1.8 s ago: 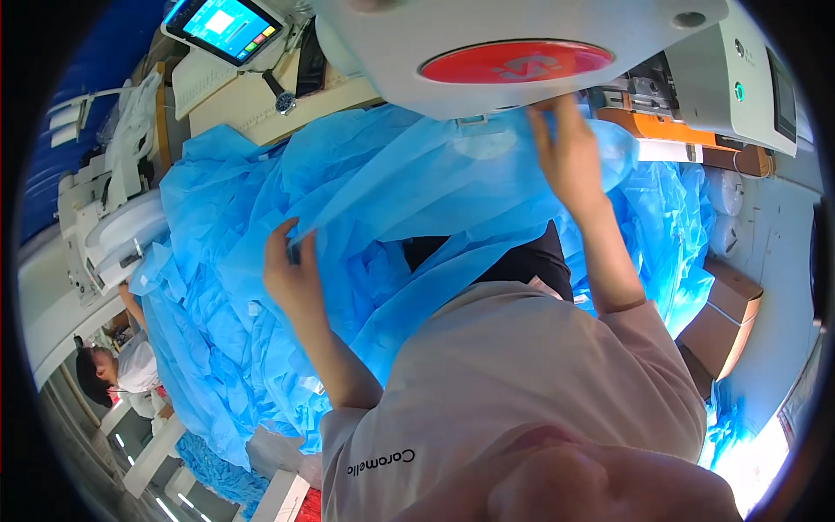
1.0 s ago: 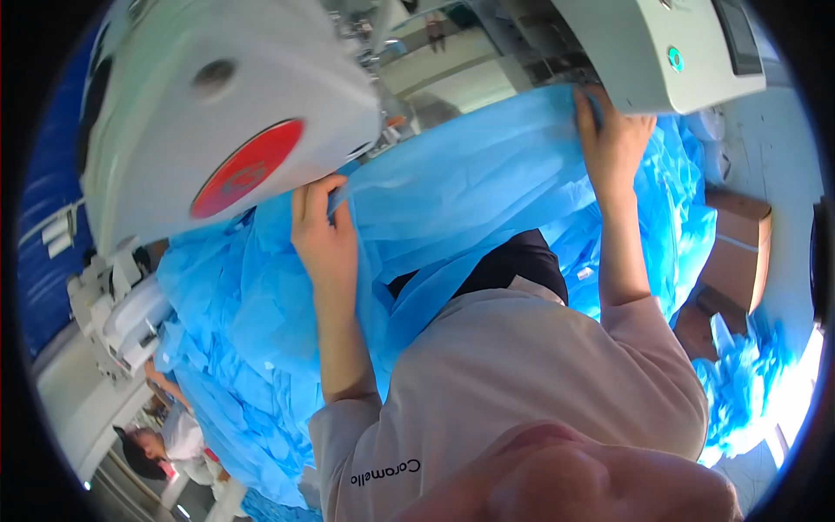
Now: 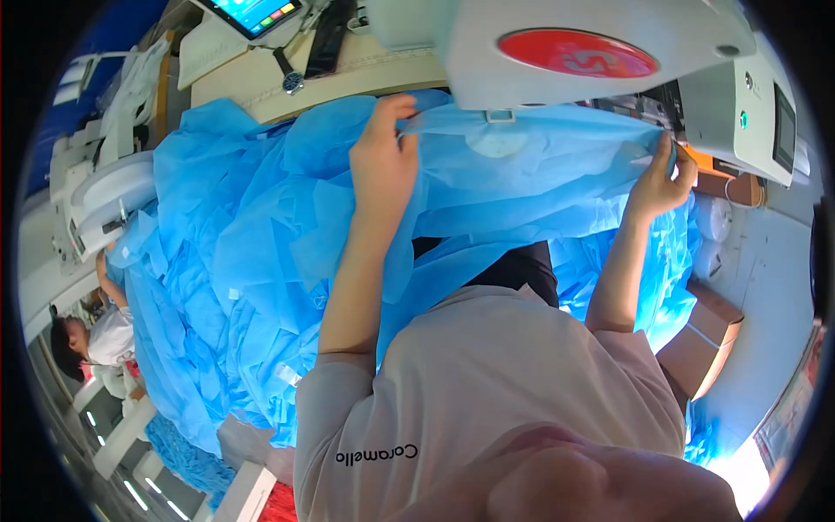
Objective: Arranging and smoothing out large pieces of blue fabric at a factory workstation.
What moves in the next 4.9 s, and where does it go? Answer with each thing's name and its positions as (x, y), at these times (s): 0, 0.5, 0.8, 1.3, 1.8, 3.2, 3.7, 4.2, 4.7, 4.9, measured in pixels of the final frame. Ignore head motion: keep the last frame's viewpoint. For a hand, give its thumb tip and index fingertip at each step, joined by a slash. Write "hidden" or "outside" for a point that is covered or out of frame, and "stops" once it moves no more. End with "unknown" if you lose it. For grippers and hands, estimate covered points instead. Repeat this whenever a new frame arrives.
blue fabric piece: (496, 183) (496, 186) (493, 187) (488, 190) (454, 199) (433, 221) (476, 211) (494, 215) hidden hidden
blue fabric piece: hidden hidden hidden hidden hidden hidden (276, 309) (285, 361) (288, 377) (301, 372)
left hand: (412, 124)/(413, 116) (413, 152)/(419, 138) (403, 155)/(415, 138) (404, 159)/(416, 143) (347, 195)/(351, 180) (277, 379)/(265, 371) (249, 268)/(236, 261) (259, 351)/(260, 353) (311, 382)/(315, 383) (284, 356)/(269, 353)
right hand: (664, 136)/(669, 144) (673, 153)/(673, 159) (663, 157)/(664, 164) (658, 166)/(663, 175) (534, 156)/(542, 149) (603, 90)/(610, 91) (630, 123)/(645, 114) (626, 257)/(623, 252) (286, 360)/(276, 344) (273, 321)/(275, 310)

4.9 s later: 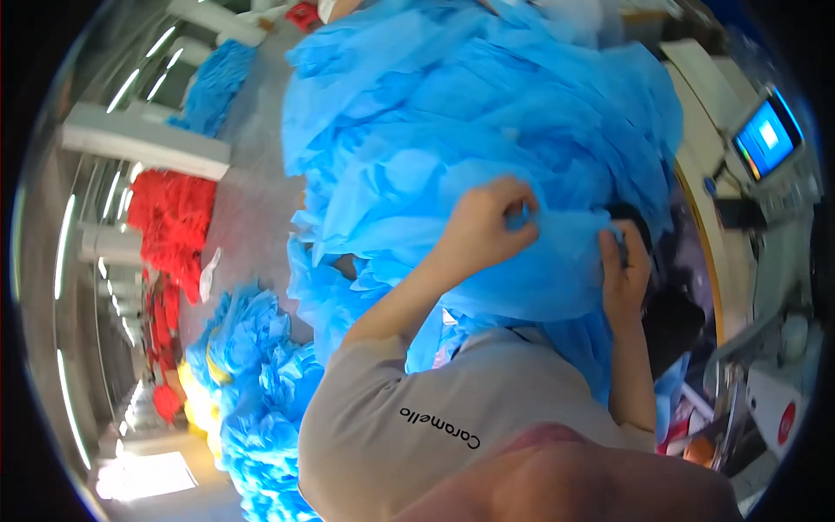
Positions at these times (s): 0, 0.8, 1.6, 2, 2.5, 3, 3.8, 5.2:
blue fabric piece: (522, 261) (668, 366) (675, 364) (679, 373) (676, 361) (677, 348) (676, 323) (692, 361)
left hand: (535, 237)/(534, 218) (703, 337)/(718, 338) (688, 302)/(697, 301) (668, 352)/(682, 354) (698, 307)/(708, 315) (709, 288)/(717, 300) (642, 220)/(643, 217) (700, 290)/(704, 296)
right hand: (594, 234)/(597, 231) (715, 400)/(708, 398) (695, 400)/(723, 392) (707, 397)/(735, 414) (715, 411)/(726, 402) (715, 407)/(725, 413) (705, 411)/(714, 413) (703, 486)/(704, 491)

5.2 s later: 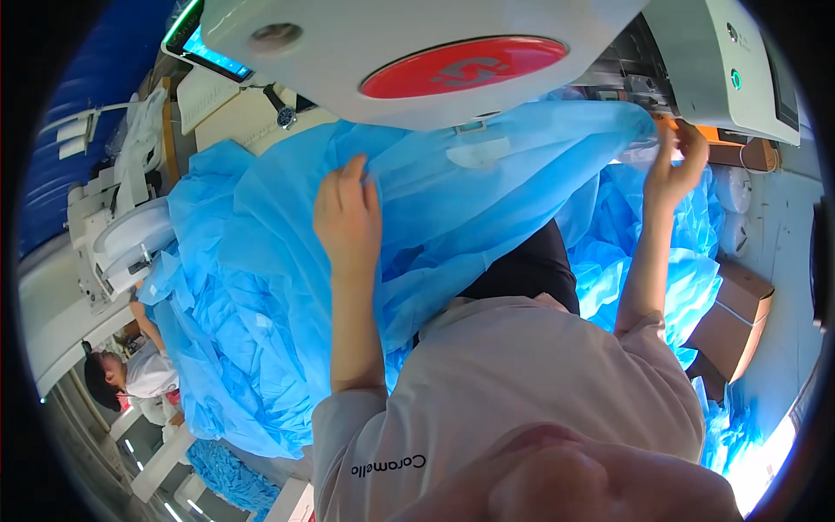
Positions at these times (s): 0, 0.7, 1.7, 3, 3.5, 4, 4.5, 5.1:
blue fabric piece: (444, 196) (431, 203) (484, 209) (381, 227) (471, 210) (456, 195) (395, 239) (432, 205)
left hand: (363, 177)/(366, 174) (311, 246)/(309, 239) (377, 178)/(386, 183) (345, 287)/(342, 264) (345, 188)/(349, 166) (391, 141)/(394, 141) (341, 233)/(333, 233) (302, 375)/(300, 380)
right hand: (670, 120)/(679, 117) (545, 96)/(554, 86) (643, 131)/(649, 130) (532, 105)/(532, 78) (638, 153)/(621, 149) (644, 110)/(657, 109) (561, 95)/(572, 69) (558, 81)/(572, 70)

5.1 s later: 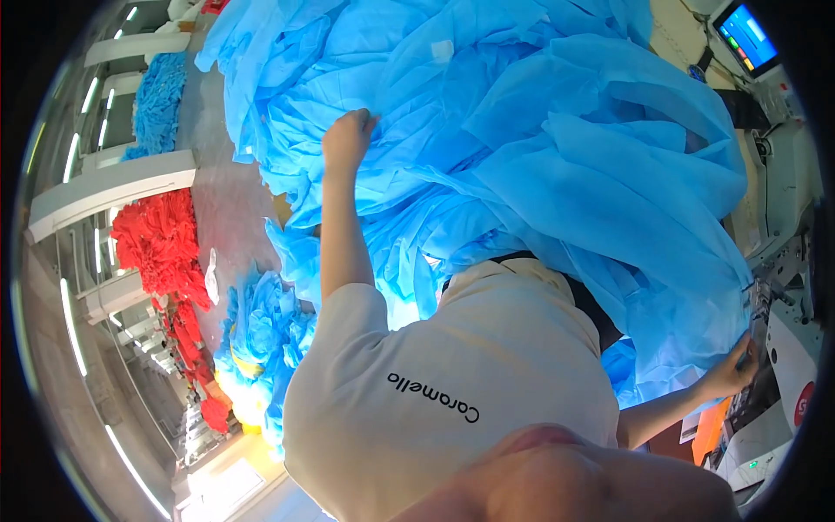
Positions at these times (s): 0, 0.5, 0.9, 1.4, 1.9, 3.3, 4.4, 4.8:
blue fabric piece: (626, 222) (655, 241) hidden hidden hidden hidden hidden hidden
blue fabric piece: (385, 137) (473, 88) (522, 134) (569, 177) (680, 293) (691, 259) (688, 233) (693, 312)
left hand: (373, 121)/(362, 121) (408, 14)/(396, 23) (492, 50)/(476, 57) (447, 145)/(445, 137) (679, 306)/(690, 291) (706, 195)/(716, 206) (610, 71)/(632, 69) (706, 163)/(726, 179)
right hand: (745, 337)/(748, 344) (611, 388)/(620, 386) (622, 302)/(651, 287) (703, 213)/(691, 202) (690, 341)/(690, 322) (740, 321)/(743, 316) (743, 329)/(753, 340) (715, 389)/(712, 389)

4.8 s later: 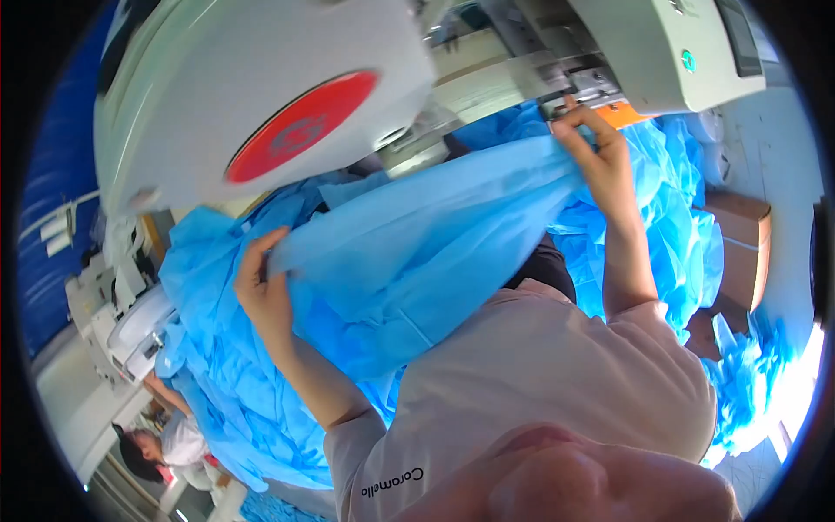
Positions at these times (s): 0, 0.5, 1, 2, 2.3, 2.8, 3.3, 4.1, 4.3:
blue fabric piece: (411, 248) (433, 227) (431, 227) (494, 263) (482, 253) (481, 234) (390, 264) (412, 228) (412, 223)
left hand: (277, 252)/(280, 226) (332, 195)/(333, 182) (315, 200)/(311, 181) (411, 242)/(406, 238) (392, 241)/(386, 234) (399, 206)/(394, 177) (317, 251)/(311, 240) (286, 239)/(283, 229) (271, 235)/(268, 221)
right hand: (551, 124)/(556, 125) (578, 68)/(590, 65) (595, 70)/(602, 68) (691, 160)/(687, 161) (679, 148)/(673, 155) (661, 135)/(660, 142) (447, 165)/(455, 156) (568, 53)/(581, 54) (574, 59)/(585, 56)

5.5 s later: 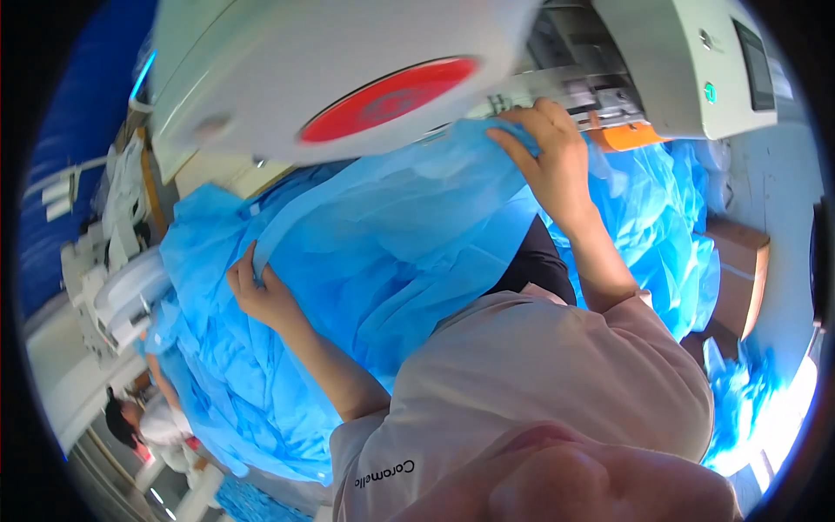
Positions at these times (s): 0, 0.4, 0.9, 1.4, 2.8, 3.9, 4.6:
blue fabric piece: (398, 241) (452, 219) (415, 227) (413, 252) (461, 219) (449, 214) (482, 235)
left hand: (256, 260)/(249, 245) (331, 214)/(337, 200) (312, 226)/(308, 211) (310, 262)/(307, 250) (340, 203)/(346, 200) (275, 389)/(267, 389) unknown
right hand: (511, 136)/(516, 125) (607, 112)/(615, 109) (569, 96)/(580, 85) (511, 103)/(511, 90) (596, 90)/(606, 87) (557, 97)/(565, 92) (668, 231)/(667, 223)

